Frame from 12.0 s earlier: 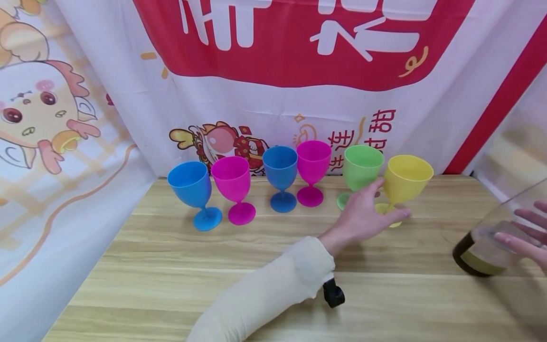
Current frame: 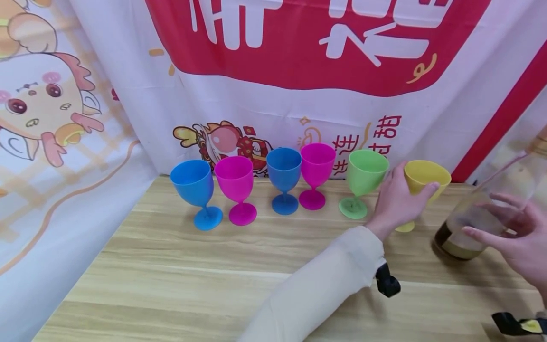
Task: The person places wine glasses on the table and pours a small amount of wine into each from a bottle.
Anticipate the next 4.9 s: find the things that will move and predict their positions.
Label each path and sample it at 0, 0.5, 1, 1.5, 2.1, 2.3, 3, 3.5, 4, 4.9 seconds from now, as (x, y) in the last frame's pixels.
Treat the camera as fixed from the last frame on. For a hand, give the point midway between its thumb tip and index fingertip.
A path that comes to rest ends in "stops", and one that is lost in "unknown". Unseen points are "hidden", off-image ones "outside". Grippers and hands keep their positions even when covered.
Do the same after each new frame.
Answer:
green plastic goblet: (364, 180) (364, 180) (364, 180) (364, 180) (364, 180) (364, 180) (365, 178) (366, 178) (370, 182) (375, 198)
clear glass wine bottle: (494, 207) (489, 202) (488, 201) (484, 201) (484, 200) (484, 200) (482, 200) (478, 201) stops
left hand: (416, 171) (417, 168) (418, 164) (421, 172) (388, 184) (370, 180) (362, 168) (363, 157) (368, 161) (374, 175)
right hand: (472, 211) (464, 214) (461, 215) (461, 215) (459, 211) (459, 211) (456, 214) stops

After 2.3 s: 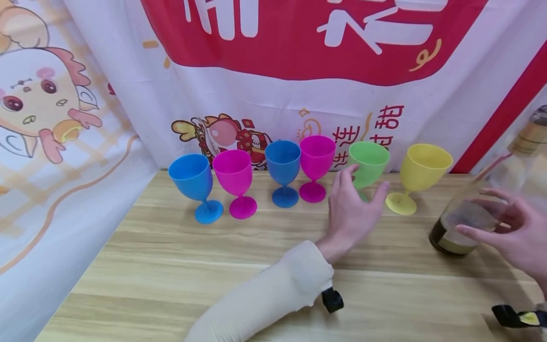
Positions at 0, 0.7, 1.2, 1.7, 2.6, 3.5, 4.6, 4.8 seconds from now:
green plastic goblet: (365, 171) (365, 171) (366, 172) (371, 176) (375, 192) (375, 202) stops
clear glass wine bottle: (488, 193) (486, 193) (482, 194) (481, 194) stops
left hand: (369, 174) (362, 161) (363, 150) (368, 154) (373, 169) (375, 180) stops
right hand: (462, 205) (459, 207) (457, 208) (455, 207) (454, 207) (455, 206) (487, 195) (493, 196)

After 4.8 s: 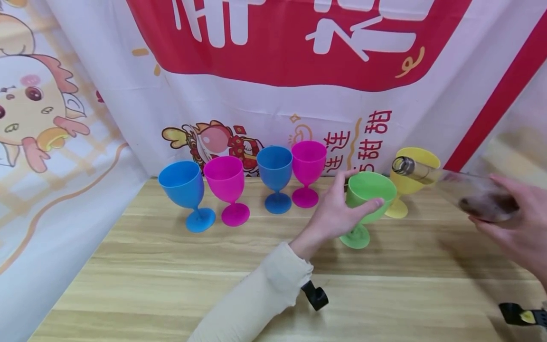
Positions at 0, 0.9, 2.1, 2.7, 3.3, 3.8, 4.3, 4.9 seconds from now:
right hand: (479, 196) (480, 198) (488, 196) (491, 188) (493, 192) (491, 185) (495, 195) (491, 185)

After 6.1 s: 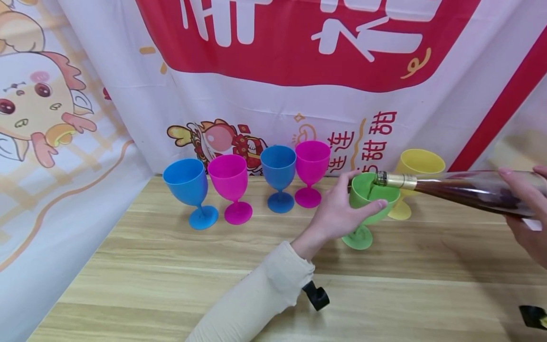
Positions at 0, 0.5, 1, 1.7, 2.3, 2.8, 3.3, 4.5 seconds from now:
green plastic goblet: (370, 205) (370, 205) (370, 205) (370, 205) (370, 205) (369, 203) (365, 192) (367, 178)
clear glass wine bottle: (470, 190) (470, 190) (470, 190) (467, 190) (457, 194) (452, 192) (441, 194) (449, 198)
left hand: (368, 184) (368, 184) (368, 184) (369, 184) (368, 185) (366, 182) (362, 170) (363, 156)
right hand: (503, 194) (502, 192) (502, 190) (497, 194) (478, 197) (451, 201) (430, 208) (423, 221)

